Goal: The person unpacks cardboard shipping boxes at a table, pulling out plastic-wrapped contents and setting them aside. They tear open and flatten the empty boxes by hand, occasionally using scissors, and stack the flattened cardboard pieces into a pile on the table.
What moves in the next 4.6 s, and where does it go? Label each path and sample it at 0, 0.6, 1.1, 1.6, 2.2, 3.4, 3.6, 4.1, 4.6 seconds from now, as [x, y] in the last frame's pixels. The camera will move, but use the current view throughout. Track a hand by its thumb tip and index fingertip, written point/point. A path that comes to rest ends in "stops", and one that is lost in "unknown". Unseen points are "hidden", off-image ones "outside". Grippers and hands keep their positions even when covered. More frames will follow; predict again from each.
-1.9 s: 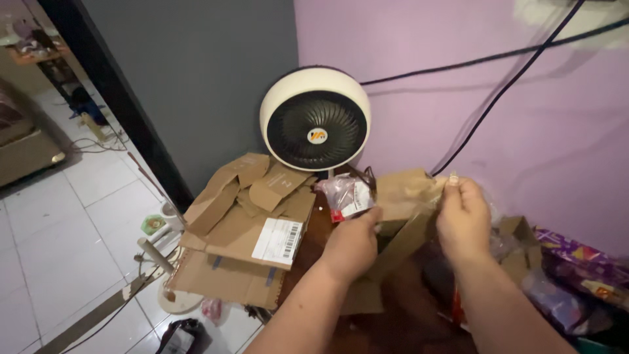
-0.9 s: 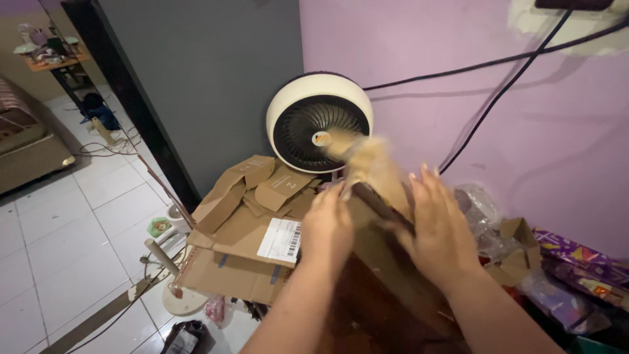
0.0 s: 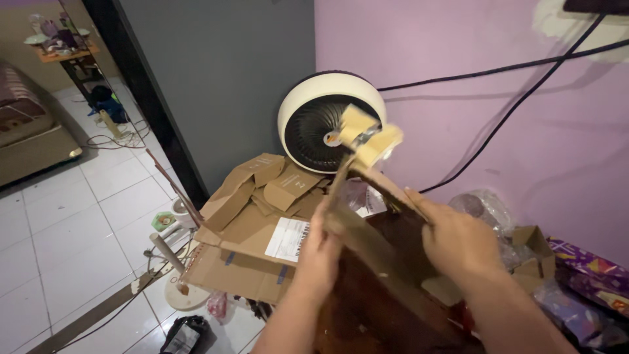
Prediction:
plain brown cardboard box: [378, 221] [382, 253] [390, 292] [412, 297] [416, 284] [235, 176] [253, 180] [268, 189] [282, 174]
left hand: [342, 229]/[331, 200] [292, 235]/[311, 235] [322, 263]/[325, 263] [364, 273]/[345, 279] [364, 275]/[346, 265] [199, 159]/[182, 145] [225, 164]/[215, 149] [244, 171]/[234, 159] [236, 179]/[213, 163]
right hand: [433, 228]/[411, 190] [446, 250]/[442, 228] [464, 299]/[434, 258] [490, 291]/[465, 261] [505, 258]/[488, 247] [268, 195]/[275, 182] [278, 199]/[285, 195] [282, 208]/[295, 202] [289, 206]/[301, 182]

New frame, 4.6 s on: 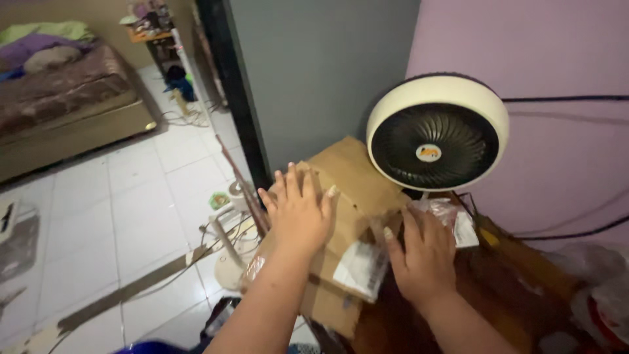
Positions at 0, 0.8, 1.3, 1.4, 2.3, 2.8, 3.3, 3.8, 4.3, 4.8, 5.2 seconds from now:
small cardboard box with white Z logo: hidden outside outside outside outside outside [560, 318] [535, 295] [534, 305] [542, 301] [556, 311]
plastic wrapping with red fragile tape: hidden outside outside outside [418, 352] outside [548, 324] [524, 303] [530, 308] [543, 304] [562, 313]
left hand: [331, 194]/[307, 171] outside outside outside [382, 327]/[383, 322] [568, 311]/[561, 293] [546, 267]/[535, 267] [554, 259]/[542, 257] [551, 264]/[533, 270] [532, 257]/[523, 257] [529, 279]/[521, 266]
right hand: [391, 237]/[407, 210] outside/[191, 346] outside outside [436, 332]/[435, 318] [610, 350]/[592, 346] [548, 325]/[557, 316] [543, 305]/[550, 298] [546, 299]/[541, 290] [584, 299]/[576, 293] outside

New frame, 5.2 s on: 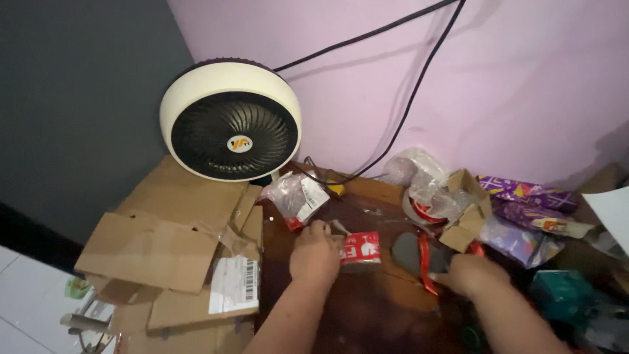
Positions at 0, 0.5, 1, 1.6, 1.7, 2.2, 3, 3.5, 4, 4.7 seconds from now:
small cardboard box with white Z logo: [354, 251] [360, 256] [333, 253] [333, 253] [333, 253] [349, 254] [315, 238] [319, 237] [321, 245] [317, 276]
plastic wrapping with red fragile tape: [360, 249] [363, 253] [326, 250] [326, 250] [326, 250] [351, 248] [320, 235] [322, 230] [327, 241] [316, 272]
scissors with black and green handles: [470, 307] [455, 294] [477, 246] [378, 253] [370, 248] [395, 236] [376, 279] [368, 268] [378, 254] [401, 275]
left hand: [330, 236]/[324, 227] [342, 247]/[328, 246] [411, 258]/[385, 234] [351, 247]/[364, 243] [356, 252]/[356, 238] [331, 251]/[320, 233] [322, 248]/[321, 249] [347, 250]/[341, 257] [344, 261]/[340, 265] [289, 259]/[286, 259]
right hand: [434, 278]/[456, 281] [440, 272]/[452, 276] [468, 205]/[470, 209] [366, 248]/[356, 247] [366, 244]/[353, 248] [412, 233]/[391, 235] [390, 257]/[374, 289] [377, 261]/[364, 276] [381, 244]/[373, 265] [409, 285]/[408, 267]

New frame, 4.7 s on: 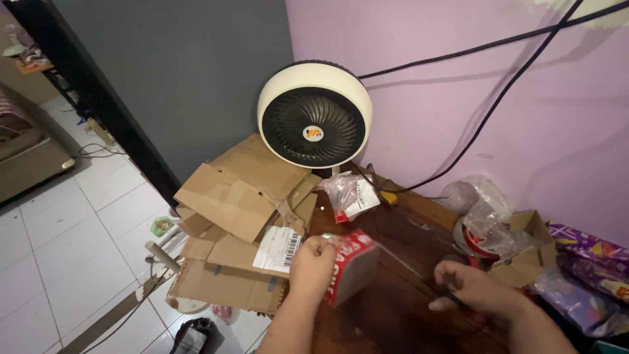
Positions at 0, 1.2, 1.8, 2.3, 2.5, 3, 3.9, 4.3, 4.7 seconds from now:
small cardboard box with white Z logo: [349, 265] [374, 263] [371, 260] [345, 283] [343, 283] [358, 277] [369, 300] [382, 266] [387, 281]
plastic wrapping with red fragile tape: [349, 262] [372, 260] [372, 264] [342, 293] [337, 296] [346, 304] [366, 323] [384, 274] [392, 289]
scissors with black and green handles: [430, 285] hidden [445, 313] stops
left hand: [327, 241]/[325, 241] [362, 241]/[366, 245] [364, 241]/[364, 238] [352, 246]/[355, 250] [352, 244]/[345, 246] [358, 236]/[354, 242] [349, 230]/[332, 218] [372, 226]/[370, 219] [395, 244]/[383, 261]
right hand: [439, 306]/[443, 288] [390, 236]/[390, 231] [373, 281]/[381, 255] [373, 297]/[361, 287] [370, 305]/[365, 301] [369, 316]/[363, 314] [364, 310]/[366, 303] [396, 254]/[396, 257] [396, 267]/[392, 264]

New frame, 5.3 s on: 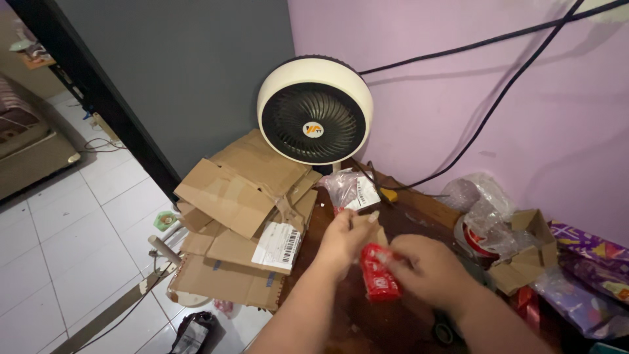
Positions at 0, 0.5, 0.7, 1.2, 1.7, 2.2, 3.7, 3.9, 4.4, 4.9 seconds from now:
small cardboard box with white Z logo: [374, 258] [357, 242] [343, 243] [377, 275] [392, 248] [371, 210] [389, 236] [384, 227] [354, 224] [322, 212]
plastic wrapping with red fragile tape: [379, 272] [363, 268] [377, 314] [403, 221] [378, 212] stops
left hand: [374, 218]/[367, 224] [352, 206]/[346, 207] [323, 201]/[329, 205] [365, 204]/[376, 212] [326, 223]/[340, 225] [317, 226]/[318, 213] [336, 236]/[329, 218] [340, 244]/[353, 236] [338, 235]/[340, 225] [320, 244]/[327, 229]
right hand: [382, 260]/[394, 255] [364, 287]/[375, 297] [361, 288]/[374, 292] [389, 240]/[378, 236] [429, 214]/[435, 218] [467, 232]/[398, 213] [417, 223]/[408, 206] [405, 226]/[400, 208] [373, 241]/[371, 227] [364, 222]/[363, 217]

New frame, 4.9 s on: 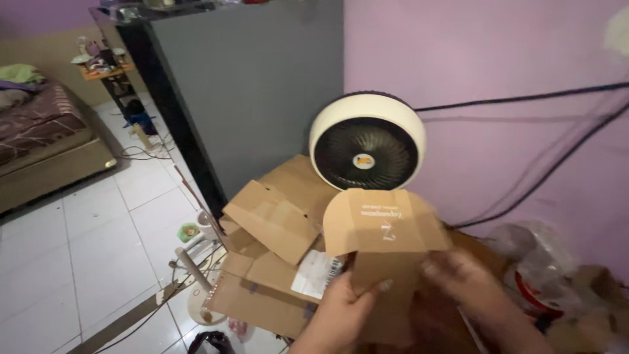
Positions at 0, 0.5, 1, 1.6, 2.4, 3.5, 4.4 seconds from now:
small cardboard box with white Z logo: [383, 251] [305, 243] [267, 203] [248, 191] [271, 194] [256, 170] [276, 181]
left hand: [387, 285]/[391, 269] [292, 243]/[280, 218] [243, 201]/[221, 189] [246, 222]/[247, 197] [280, 210]/[274, 185] [275, 178]/[246, 156] [261, 196]/[244, 191]
right hand: [427, 267]/[420, 259] [332, 251]/[337, 238] [282, 214]/[286, 215] [266, 184]/[272, 175] [308, 220]/[316, 207] [320, 217]/[320, 210] [343, 236]/[344, 233]

